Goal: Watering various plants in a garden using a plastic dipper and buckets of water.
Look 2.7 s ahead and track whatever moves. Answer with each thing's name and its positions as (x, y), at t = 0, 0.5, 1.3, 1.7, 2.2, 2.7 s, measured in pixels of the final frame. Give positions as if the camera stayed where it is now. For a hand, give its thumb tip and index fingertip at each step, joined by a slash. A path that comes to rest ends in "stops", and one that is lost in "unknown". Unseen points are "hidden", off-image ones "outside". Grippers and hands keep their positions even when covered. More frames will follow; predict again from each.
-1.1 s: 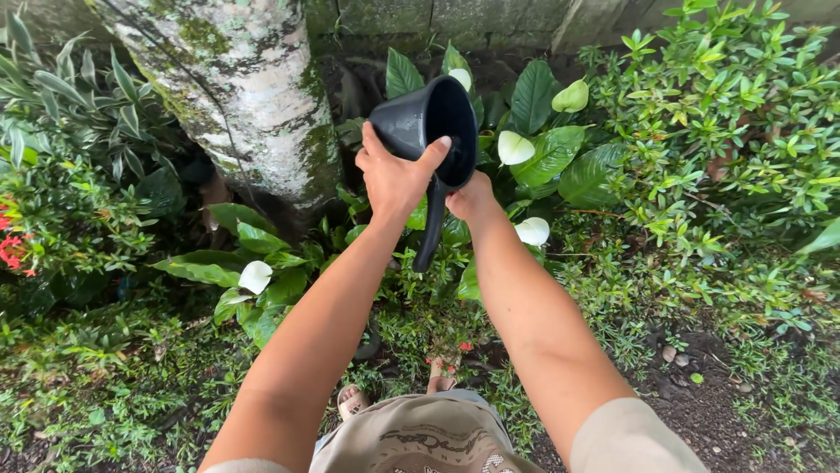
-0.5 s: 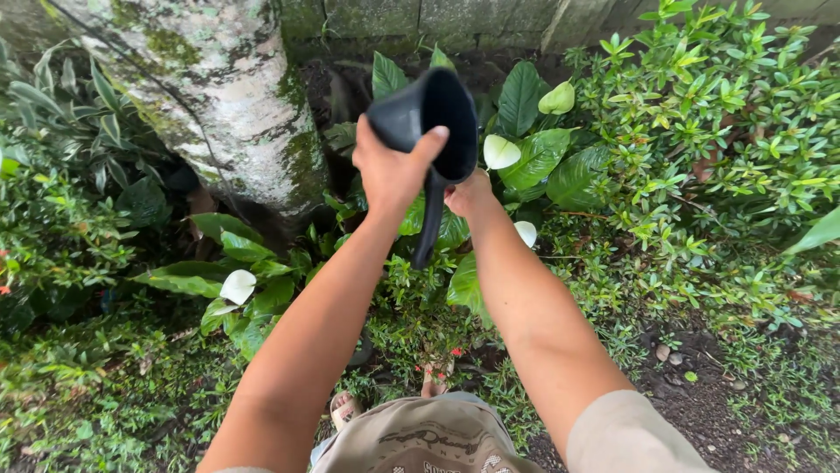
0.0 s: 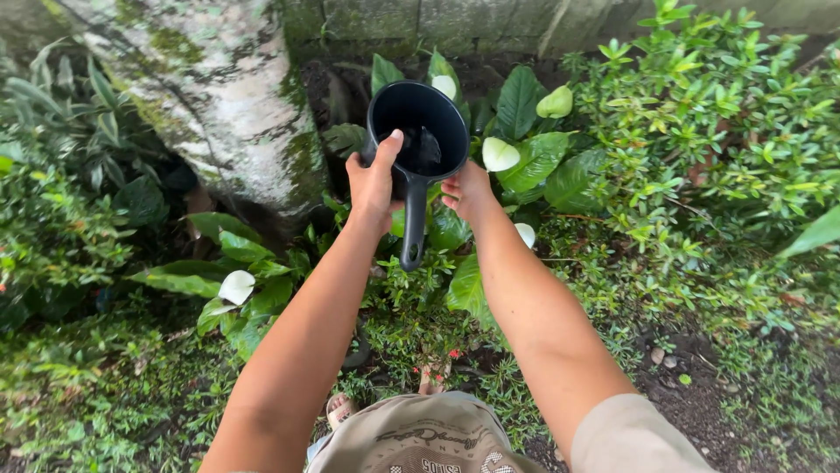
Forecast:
black plastic dipper: (416, 133) (320, 152) (309, 160) (403, 167) (422, 163) (432, 160)
left hand: (397, 137)/(352, 154) (345, 171)/(247, 140) (290, 168)/(245, 176) (426, 184)/(338, 148) (414, 165)/(356, 176) (452, 180)/(368, 137)
right hand: (456, 153)/(449, 169) (370, 173)/(369, 174) (379, 176)/(377, 189) (437, 183)/(432, 189) (458, 179)/(450, 181) (445, 194)/(443, 202)

